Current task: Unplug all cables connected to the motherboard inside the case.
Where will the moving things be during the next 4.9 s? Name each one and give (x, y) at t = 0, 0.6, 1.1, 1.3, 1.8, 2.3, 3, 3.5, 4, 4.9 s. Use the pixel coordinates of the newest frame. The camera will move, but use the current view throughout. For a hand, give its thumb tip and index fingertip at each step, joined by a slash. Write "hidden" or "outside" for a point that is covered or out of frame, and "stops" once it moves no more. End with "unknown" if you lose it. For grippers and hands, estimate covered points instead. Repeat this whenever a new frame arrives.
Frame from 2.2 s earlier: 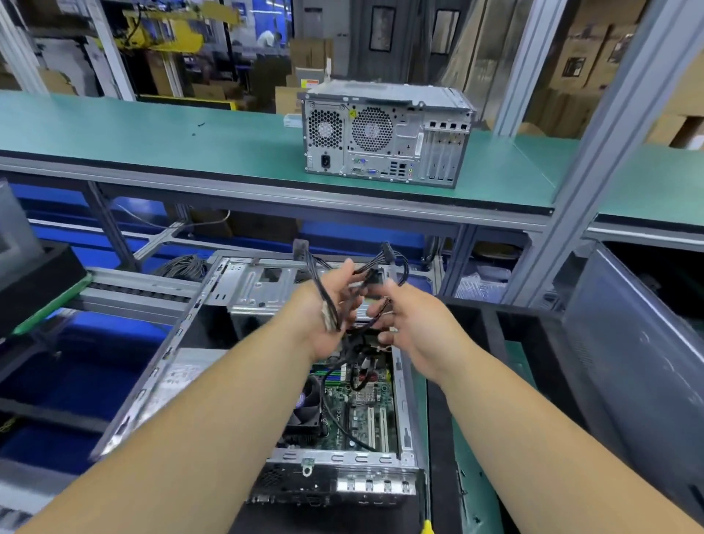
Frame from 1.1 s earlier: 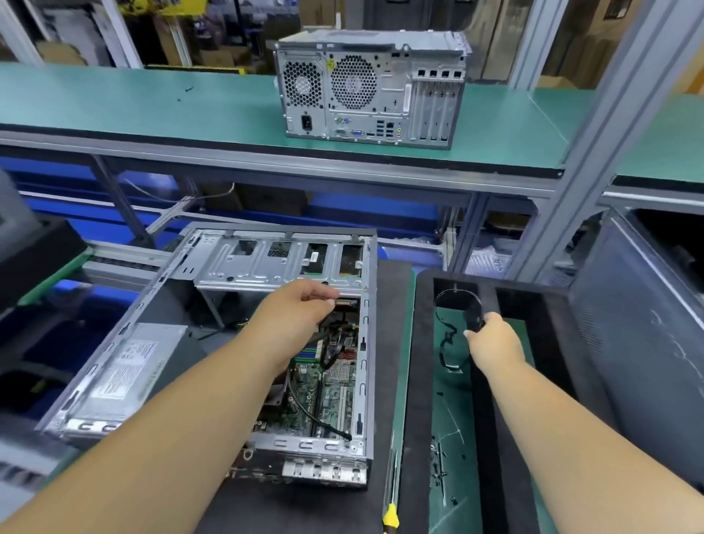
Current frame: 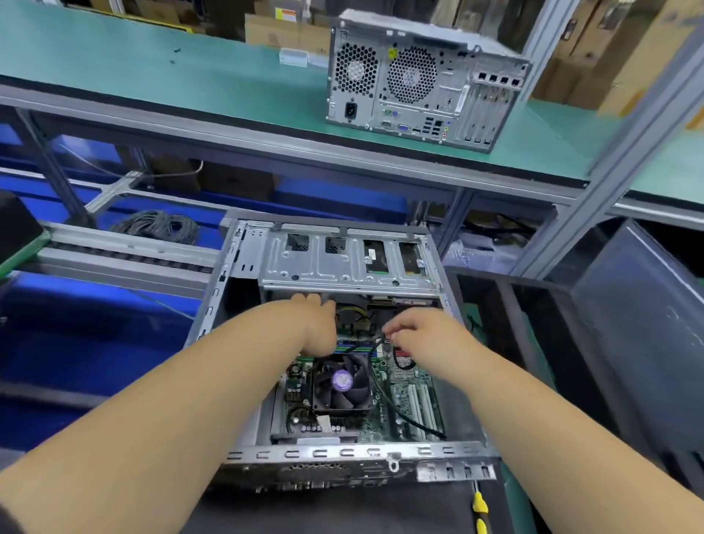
multicolored power cable with white connector: (350, 314) (347, 312) (346, 313) (345, 313) (346, 313) (352, 313) (362, 314) (361, 314) (368, 317) (368, 318)
left hand: (327, 338)/(329, 298) (321, 316)/(315, 324) (319, 319)/(313, 326) (319, 319)/(315, 325) (314, 319)/(314, 324) (321, 327)/(320, 329) (346, 331)/(347, 333) (343, 321)/(346, 322) (345, 316)/(353, 316) (346, 315)/(356, 317)
right hand: (394, 332)/(379, 331) (354, 327)/(366, 324) (343, 327)/(355, 301) (350, 322)/(357, 301) (351, 321)/(350, 298) (379, 329)/(382, 332) (375, 316)/(374, 307) (374, 325)/(373, 326) (384, 324)/(379, 331) (383, 327)/(378, 333)

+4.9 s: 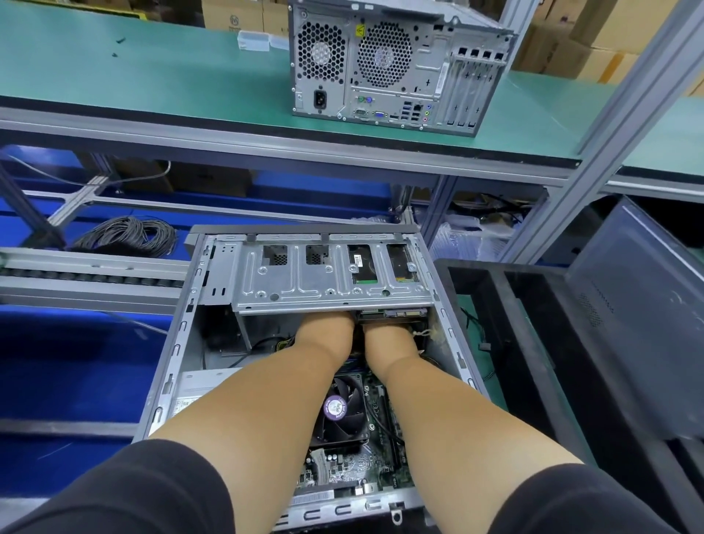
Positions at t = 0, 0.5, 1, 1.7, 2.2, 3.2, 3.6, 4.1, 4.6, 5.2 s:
multicolored power cable with white connector: (357, 329) (355, 331) (358, 331) (363, 335) (366, 334) (366, 334) (362, 330) (337, 321) (301, 330) (282, 366)
left hand: (334, 327)/(345, 328) (335, 328)/(342, 324) (336, 330)/(344, 327) (342, 331)/(351, 325) (345, 330)/(353, 326) (343, 335)/(349, 333) (344, 335)/(342, 334) (307, 359)/(316, 338) (290, 347)/(283, 351) (301, 365)/(297, 336)
right hand: (375, 336)/(370, 343) (375, 343)/(370, 350) (372, 335)/(367, 340) (375, 345)/(367, 348) (379, 346)/(379, 354) (382, 344)/(379, 351) (374, 345)/(375, 344) (353, 349)/(370, 341) (343, 349)/(369, 382) (325, 366)/(359, 389)

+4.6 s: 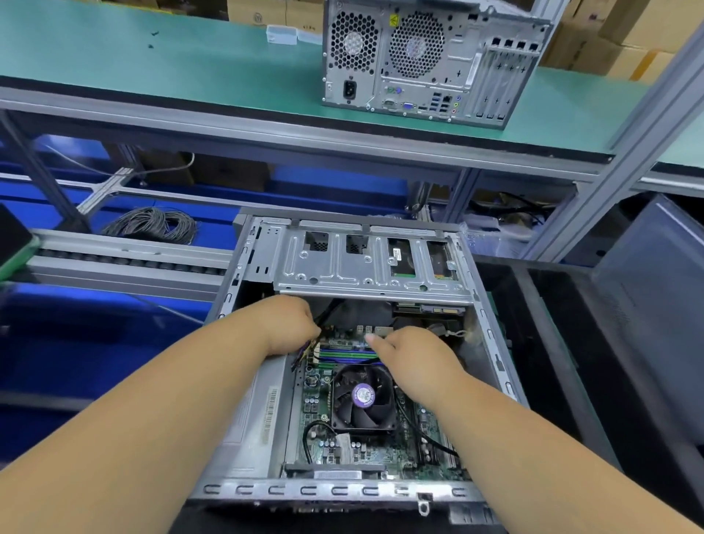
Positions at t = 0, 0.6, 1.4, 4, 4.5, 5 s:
multicolored power cable with white connector: (321, 319) (303, 352) (336, 322) (272, 275) stops
left hand: (316, 329)/(308, 334) (326, 348)/(322, 321) (342, 340)/(339, 346) unknown
right hand: (368, 333)/(394, 367) (350, 350)/(383, 373) (345, 344)/(365, 348) unknown

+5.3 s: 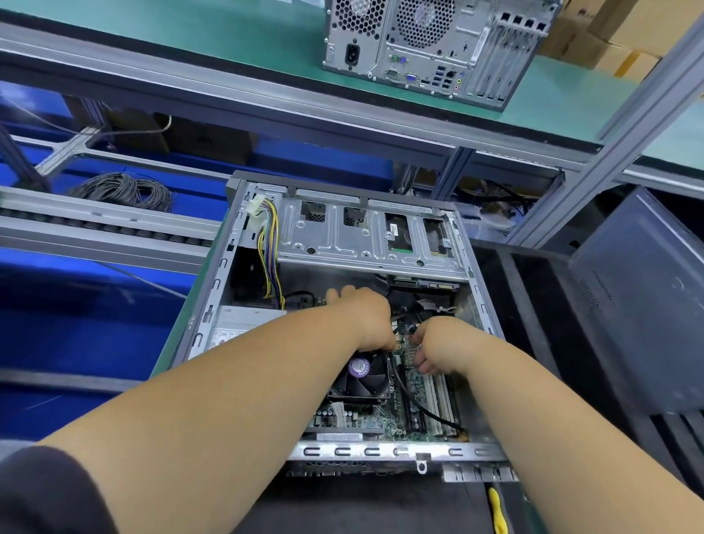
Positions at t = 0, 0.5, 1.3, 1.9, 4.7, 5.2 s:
open metal computer case: (345, 325) (345, 325) (345, 325) (345, 325) (341, 341) (344, 337)
left hand: (397, 343)/(382, 329) (385, 336)/(371, 331) (379, 328)/(367, 312) (382, 406)/(387, 328) (375, 431)/(391, 346) (372, 429)/(381, 348)
right hand: (424, 353)/(418, 348) (433, 360)/(433, 362) (417, 332)/(414, 328) (423, 329)/(422, 329) unknown

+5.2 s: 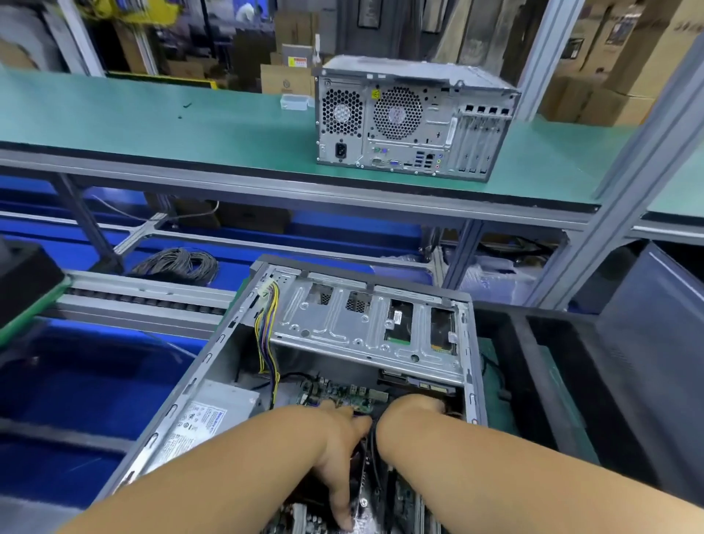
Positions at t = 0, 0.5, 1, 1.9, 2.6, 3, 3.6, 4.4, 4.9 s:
open metal computer case: (321, 413) (327, 421) (322, 420) (331, 412) (326, 398) stops
short black data cable with white tag: hidden hidden (423, 440) (423, 440) (419, 381) (417, 351) (401, 364) (403, 370) (403, 373)
left hand: (340, 522)/(366, 425) (343, 419)/(352, 389) (241, 365)/(215, 318) (287, 371)/(243, 301) (381, 339)/(372, 293) (380, 339)/(370, 292) (373, 347)/(371, 293) (379, 349)/(371, 294) (380, 339)/(369, 295)

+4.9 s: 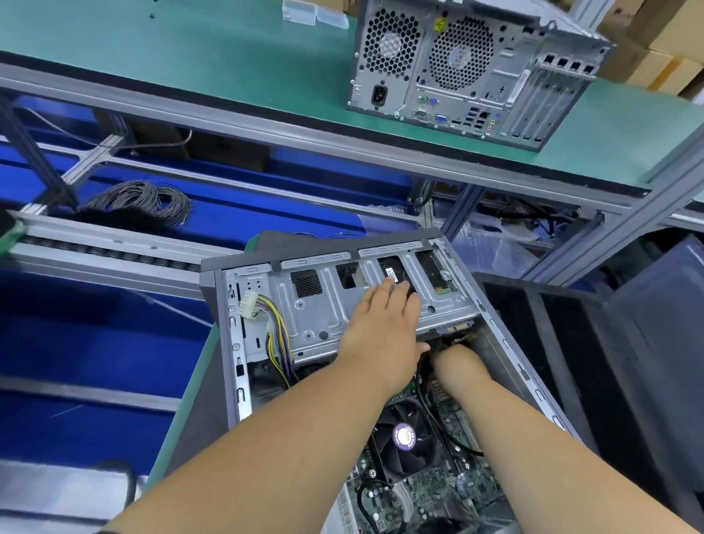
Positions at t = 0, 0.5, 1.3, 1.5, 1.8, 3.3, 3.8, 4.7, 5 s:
open metal computer case: (376, 391) (376, 391) (376, 391) (376, 391) (376, 391) (376, 391) (381, 411) (417, 452) (464, 524)
short black data cable with white tag: (431, 355) (438, 355) (469, 363) (462, 384) (495, 401) (568, 401) hidden hidden hidden
left hand: (429, 333)/(415, 282) (424, 332)/(415, 281) (478, 348)/(489, 346) (541, 419)/(530, 390) (582, 423)/(572, 412) (487, 459)/(507, 457) (446, 466)/(418, 437) (440, 489)/(447, 469) (492, 477)/(524, 476)
right hand: (446, 364)/(442, 368) (444, 354)/(445, 356) (461, 368)/(471, 388) (475, 388)/(485, 393) (508, 405)/(519, 409) (575, 380)/(562, 386) (515, 401)/(510, 344) (535, 444)/(545, 387) (596, 446)/(592, 433)

